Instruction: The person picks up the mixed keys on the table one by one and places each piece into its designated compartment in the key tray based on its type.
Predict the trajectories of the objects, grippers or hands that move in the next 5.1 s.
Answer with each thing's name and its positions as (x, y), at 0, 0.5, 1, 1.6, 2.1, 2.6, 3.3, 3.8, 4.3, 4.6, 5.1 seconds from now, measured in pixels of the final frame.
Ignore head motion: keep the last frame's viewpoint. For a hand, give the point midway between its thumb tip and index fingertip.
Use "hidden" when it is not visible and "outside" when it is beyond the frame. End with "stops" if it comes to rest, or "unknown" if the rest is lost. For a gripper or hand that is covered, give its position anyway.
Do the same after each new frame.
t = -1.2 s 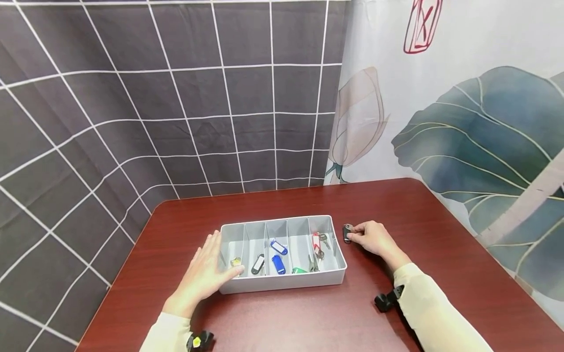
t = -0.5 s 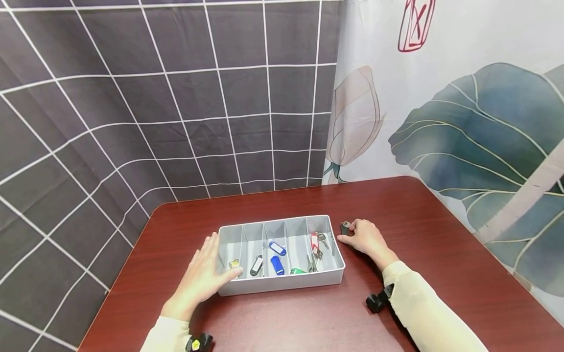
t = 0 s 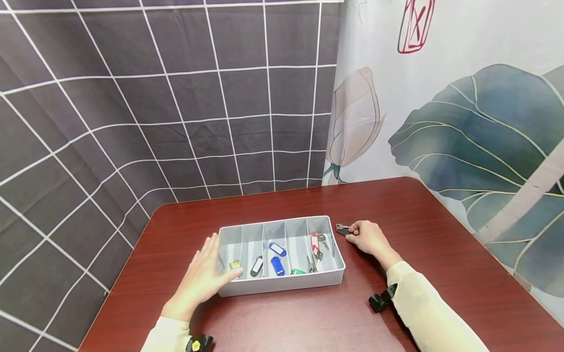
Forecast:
key with black tag: (343, 230) (343, 230) (341, 231) (342, 225) (349, 217) (350, 209) (338, 208) (320, 210) (297, 216) (286, 219) (269, 226)
right hand: (353, 235) (354, 237) (353, 238) (355, 228) (361, 220) (362, 213) (350, 212) (332, 213) (309, 218) (298, 221) (280, 226)

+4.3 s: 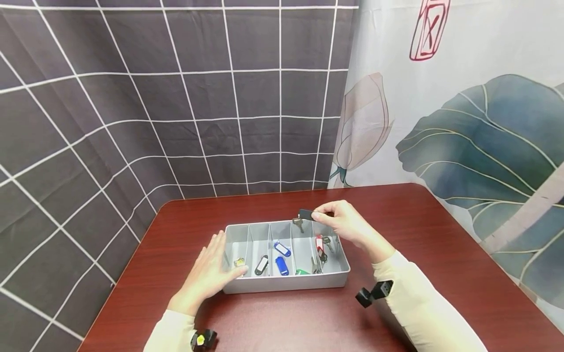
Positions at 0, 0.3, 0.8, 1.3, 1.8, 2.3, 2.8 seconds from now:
key with black tag: (304, 216) (293, 219) (276, 225) (264, 234) (259, 245) (257, 249) hidden
right hand: (316, 219) (305, 222) (288, 226) (274, 233) (269, 245) (266, 248) unknown

